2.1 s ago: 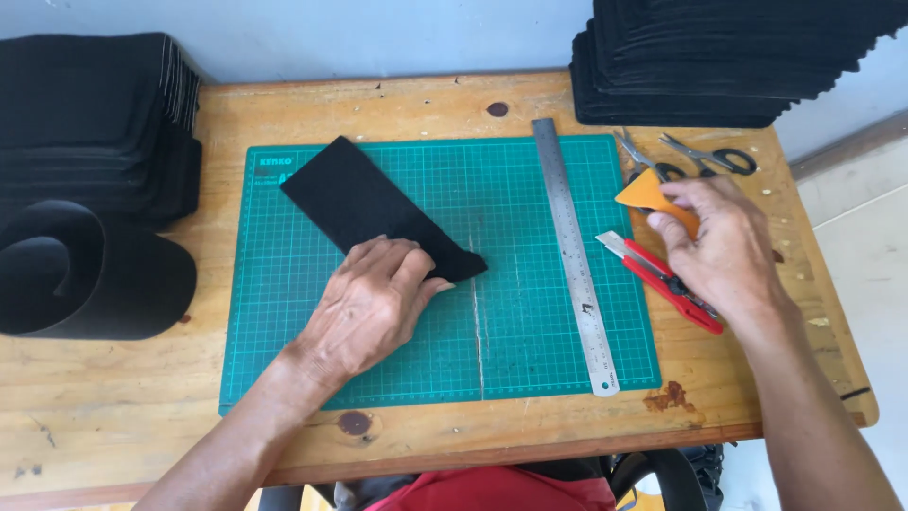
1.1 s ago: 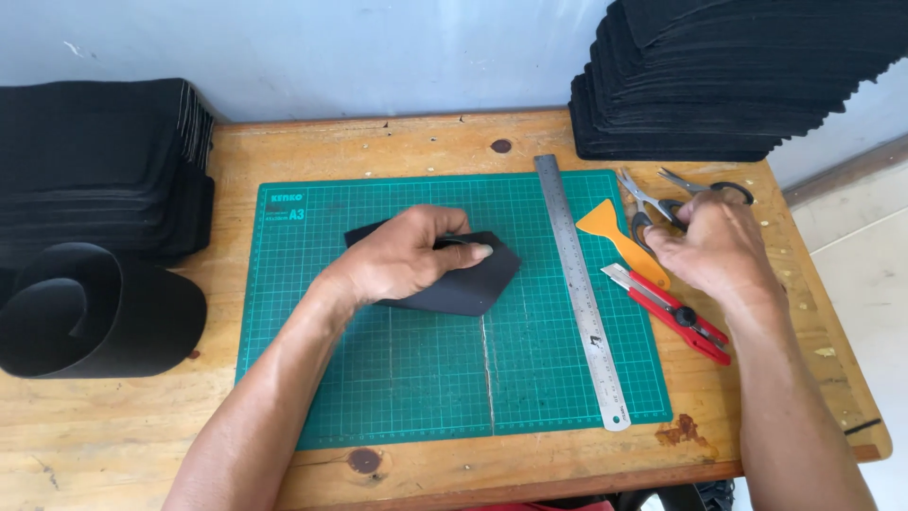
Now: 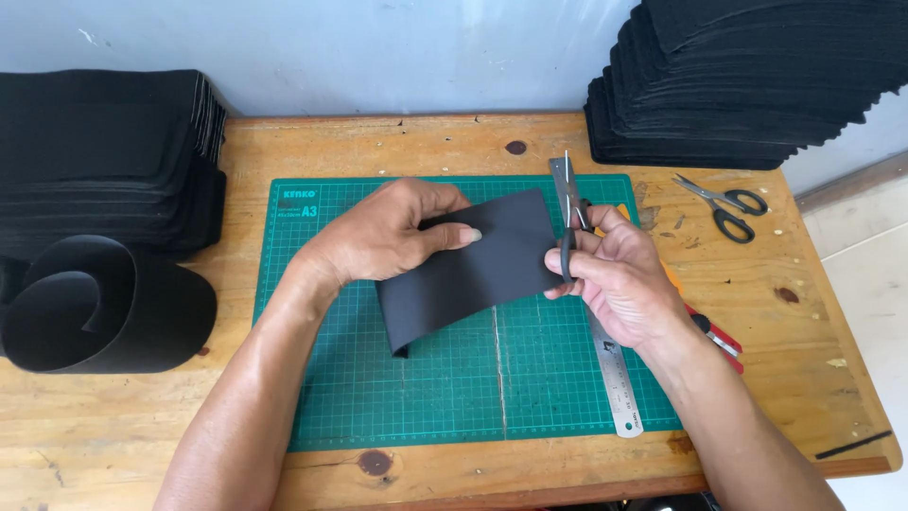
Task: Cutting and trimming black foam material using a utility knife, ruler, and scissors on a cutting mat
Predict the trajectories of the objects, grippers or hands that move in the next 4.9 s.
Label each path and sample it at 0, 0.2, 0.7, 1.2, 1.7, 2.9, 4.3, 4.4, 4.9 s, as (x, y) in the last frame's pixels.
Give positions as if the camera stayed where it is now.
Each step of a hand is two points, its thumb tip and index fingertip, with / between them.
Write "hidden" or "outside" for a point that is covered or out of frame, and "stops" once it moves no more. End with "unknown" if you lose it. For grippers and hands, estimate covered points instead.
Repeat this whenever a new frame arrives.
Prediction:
black rectangular foam sheet: (465, 270) (461, 275) (430, 298) (440, 284) (407, 241) (413, 240) (416, 247) stops
black-handled scissors: (570, 220) (565, 224) (546, 232) (551, 225) (556, 246) (523, 263) (523, 266) (522, 267) (532, 265)
left hand: (471, 236)/(476, 233) (490, 248)/(487, 194) (518, 274)/(500, 247) (515, 264)/(517, 252) (477, 206)/(473, 182) (486, 206)/(476, 173) (490, 216)/(486, 181) (492, 219)/(489, 181) (493, 224)/(492, 184)
right hand: (548, 256)/(565, 223) (542, 255)/(565, 223) (519, 266)/(546, 231) (520, 259)/(548, 230) (551, 271)/(541, 287) (523, 292)/(522, 316) (519, 299)/(524, 325) (516, 302)/(525, 325) (530, 299)/(532, 318)

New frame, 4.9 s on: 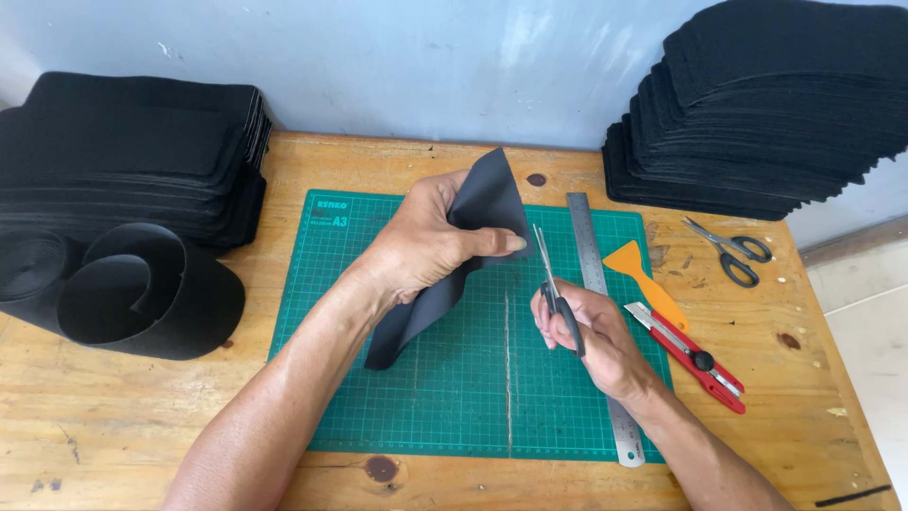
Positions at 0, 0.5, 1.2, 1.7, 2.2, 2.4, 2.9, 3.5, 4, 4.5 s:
black rectangular foam sheet: (447, 265) (454, 271) (446, 258) (448, 258) (451, 263) (450, 264) (457, 273) (471, 275) (460, 255) (461, 256)
black-handled scissors: (552, 288) (544, 286) (544, 290) (544, 289) (547, 289) (545, 290) (602, 266) (595, 265) (551, 285) (548, 285)
left hand: (520, 246)/(521, 210) (523, 253)/(524, 218) (515, 232)/(511, 200) (515, 237)/(512, 202) (519, 241)/(518, 208) (519, 244)/(517, 211) (528, 257)/(527, 220) (534, 250)/(519, 232) (513, 224)/(493, 206) (516, 227)/(497, 208)
right hand: (549, 319)/(547, 339) (533, 313)/(542, 344) (538, 323)/(544, 350) (537, 318)/(546, 349) (541, 320)/(546, 349) (539, 319)/(548, 349) (575, 299)/(568, 278) (572, 292)/(569, 279) (545, 319)/(541, 333) (541, 320)/(547, 339)

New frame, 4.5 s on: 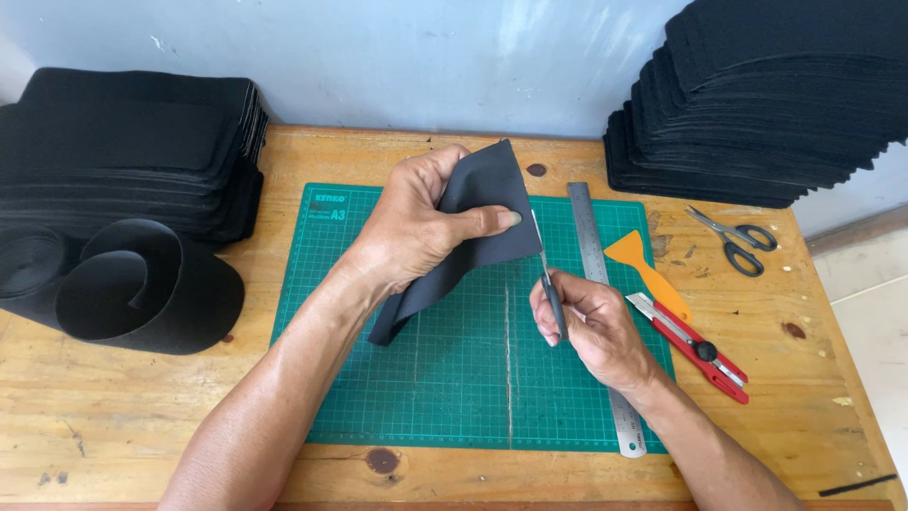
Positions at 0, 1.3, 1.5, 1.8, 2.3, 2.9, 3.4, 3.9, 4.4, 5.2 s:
black rectangular foam sheet: (457, 248) (456, 253) (460, 257) (461, 259) (464, 264) (466, 264) (464, 262) (479, 289) (465, 269) (467, 273)
black-handled scissors: (546, 277) (552, 281) (552, 282) (549, 279) (551, 280) (554, 279) (558, 279) (583, 256) (571, 262) (559, 276)
left hand: (513, 218)/(493, 199) (517, 223)/(499, 203) (521, 229)/(505, 208) (527, 231)/(510, 209) (537, 234)/(519, 212) (536, 236)/(518, 214) (532, 233)/(514, 211) (556, 247)/(539, 236) (521, 218)/(509, 202) (522, 223)/(510, 209)
right hand: (540, 312)/(546, 332) (545, 313)/(552, 341) (545, 314)/(547, 340) (539, 308)/(549, 338) (539, 312)/(548, 340) (542, 308)/(552, 338) (548, 312)/(554, 335) (555, 286)/(564, 282) (569, 287)/(554, 310) (547, 303)/(555, 329)

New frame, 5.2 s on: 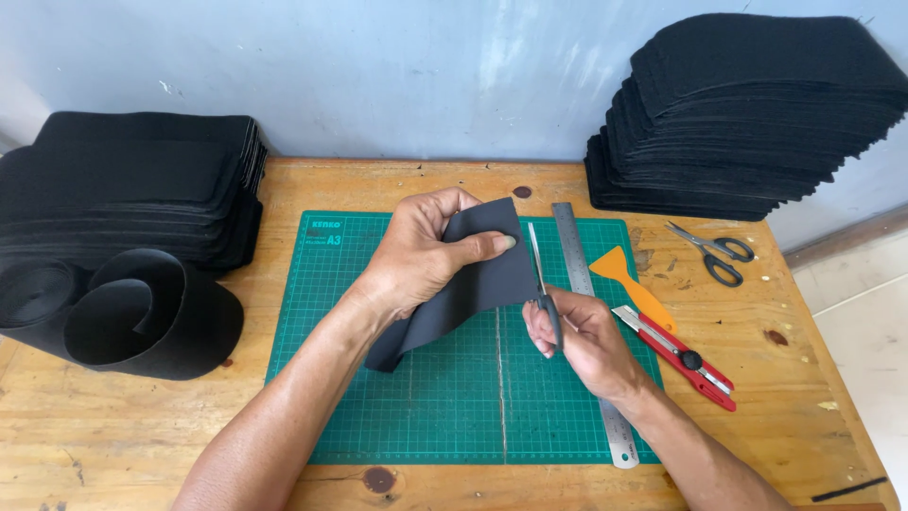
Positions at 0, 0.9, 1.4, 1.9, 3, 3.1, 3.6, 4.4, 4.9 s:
black rectangular foam sheet: (455, 290) (457, 292) (458, 299) (458, 299) (460, 306) (460, 306) (463, 311) stops
left hand: (505, 241)/(494, 228) (507, 237)/(498, 234) (513, 246)/(505, 248) (515, 243)/(510, 249) (516, 249)/(511, 256) (516, 248)/(511, 255) (517, 251)/(511, 262) stops

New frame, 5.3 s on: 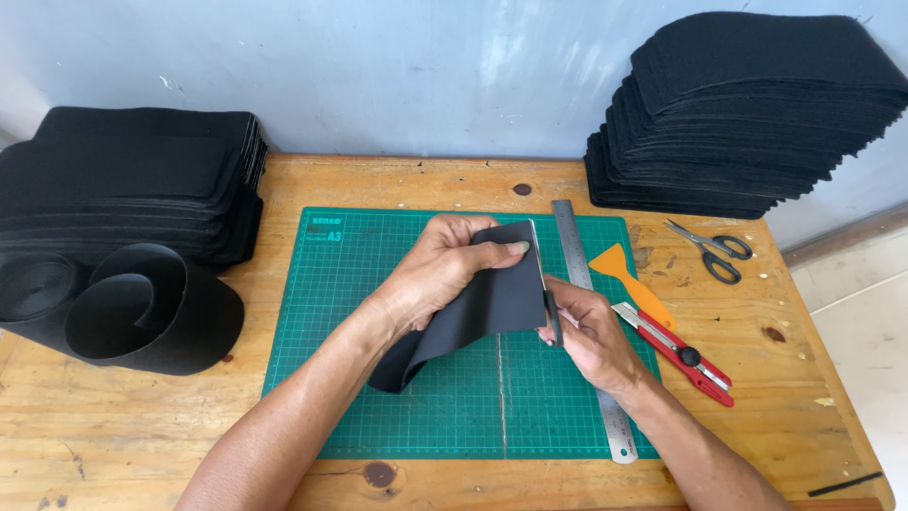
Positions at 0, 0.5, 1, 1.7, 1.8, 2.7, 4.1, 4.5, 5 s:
black rectangular foam sheet: (464, 308) (471, 304) (506, 265) (516, 245) (487, 215) (475, 192) (485, 202) (495, 211) (503, 219)
black-handled scissors: (545, 285) (581, 269) (601, 246) (626, 238) (597, 251) (548, 282) (560, 282) stops
left hand: (517, 249)/(511, 258) (519, 248)/(512, 251) (516, 267)/(515, 240) (538, 294)/(544, 237) (517, 261)/(508, 196) (506, 235)/(496, 177) (518, 245)/(508, 191) (525, 255)/(518, 199) (528, 265)/(526, 207)
right hand: (531, 314)/(540, 338) (554, 298)/(545, 277) (564, 271)/(586, 254) (609, 254)/(592, 261) (599, 273)/(569, 289) (542, 312)/(539, 331) (550, 312)/(546, 333) stops

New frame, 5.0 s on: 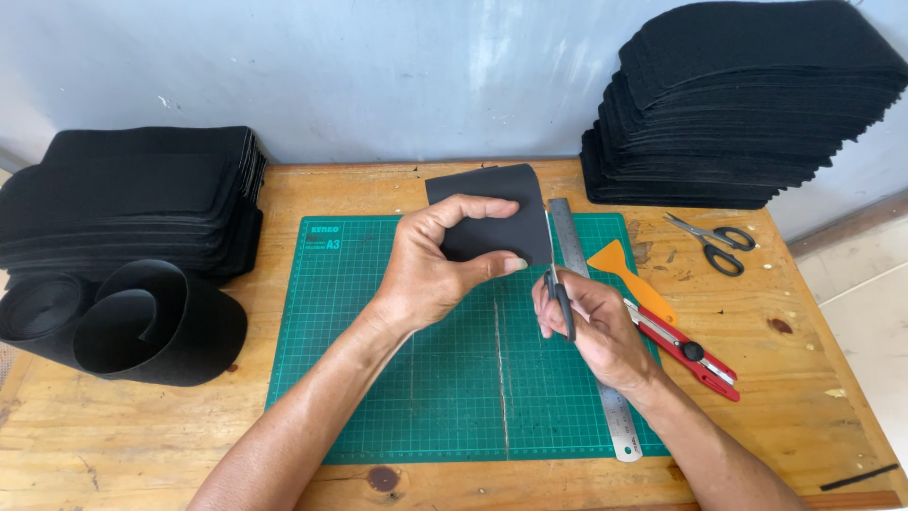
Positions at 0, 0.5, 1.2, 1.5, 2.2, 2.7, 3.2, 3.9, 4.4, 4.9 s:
black rectangular foam sheet: (491, 220) (493, 223) (473, 203) (472, 201) (515, 248) (485, 197) (474, 191) (479, 202) (483, 205) (495, 223)
black-handled scissors: (555, 275) (557, 275) (555, 277) (548, 280) (607, 246) (591, 254) (553, 279) (555, 280) (556, 277) (562, 272)
left hand: (518, 264)/(513, 207) (520, 268)/(516, 212) (509, 244)/(496, 188) (508, 242)/(495, 187) (532, 270)/(536, 226) (494, 229)/(484, 187) (496, 228)/(482, 175) (497, 233)/(486, 175) (504, 237)/(491, 179) (515, 251)/(506, 193)
right hand: (540, 308)/(542, 329) (546, 303)/(544, 326) (551, 307)/(549, 329) (540, 312)/(545, 335) (575, 269)/(581, 269) (573, 283)/(565, 287) (543, 312)/(543, 325) (547, 310)/(545, 331) (543, 307)/(552, 330) (547, 304)/(550, 323)

